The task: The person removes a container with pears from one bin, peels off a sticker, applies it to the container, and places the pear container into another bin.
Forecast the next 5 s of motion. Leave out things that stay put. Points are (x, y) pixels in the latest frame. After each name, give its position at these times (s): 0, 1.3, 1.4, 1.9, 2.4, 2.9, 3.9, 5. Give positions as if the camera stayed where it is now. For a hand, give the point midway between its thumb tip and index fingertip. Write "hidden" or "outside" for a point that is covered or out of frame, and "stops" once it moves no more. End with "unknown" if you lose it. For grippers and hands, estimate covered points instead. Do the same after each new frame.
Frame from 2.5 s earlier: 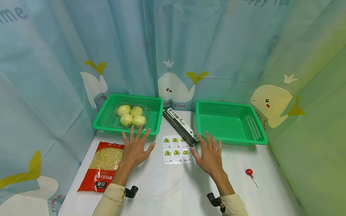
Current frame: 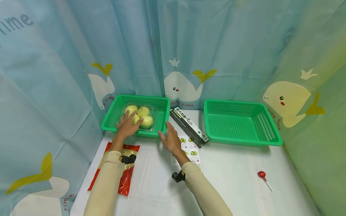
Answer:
clear plastic container of pears: (139, 117) (139, 117) (139, 117) (143, 116) (143, 114) (138, 113) (146, 145) (167, 162)
left hand: (145, 115) (133, 110) (132, 112) (132, 111) (131, 104) (125, 107) (130, 141) (154, 155)
right hand: (169, 126) (169, 126) (169, 126) (169, 126) (168, 127) (169, 127) (177, 129) (189, 135)

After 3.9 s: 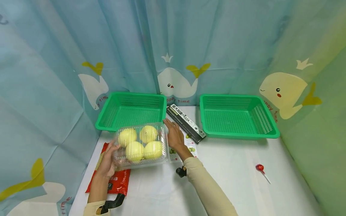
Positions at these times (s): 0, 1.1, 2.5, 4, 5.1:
clear plastic container of pears: (141, 145) (165, 160) (171, 158) stops
left hand: (125, 141) (151, 154) (165, 144) (170, 145) (173, 140)
right hand: (173, 126) (186, 132) (202, 147) (179, 145) (181, 146)

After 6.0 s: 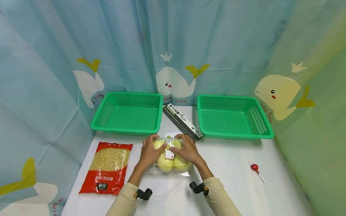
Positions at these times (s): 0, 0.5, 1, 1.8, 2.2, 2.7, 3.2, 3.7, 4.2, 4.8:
clear plastic container of pears: (169, 156) (169, 156) (168, 156) (167, 157) (167, 157) (172, 158) (186, 161) (209, 145) (227, 116) (230, 113)
pear label sticker: (170, 152) (169, 151) (169, 151) (168, 151) (166, 152) (170, 153) (185, 155) (212, 138) (229, 107) (226, 106)
left hand: (170, 140) (169, 142) (165, 139) (154, 143) (153, 143) (154, 144) (164, 141) (187, 136) (205, 129) (209, 125)
right hand: (179, 143) (179, 146) (181, 140) (192, 148) (192, 147) (196, 145) (211, 147) (239, 132) (258, 106) (257, 101)

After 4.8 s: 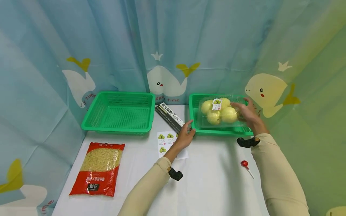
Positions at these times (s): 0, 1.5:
clear plastic container of pears: (221, 112) (217, 119)
pear label sticker: (217, 104) (223, 113)
right hand: (246, 99) (236, 112)

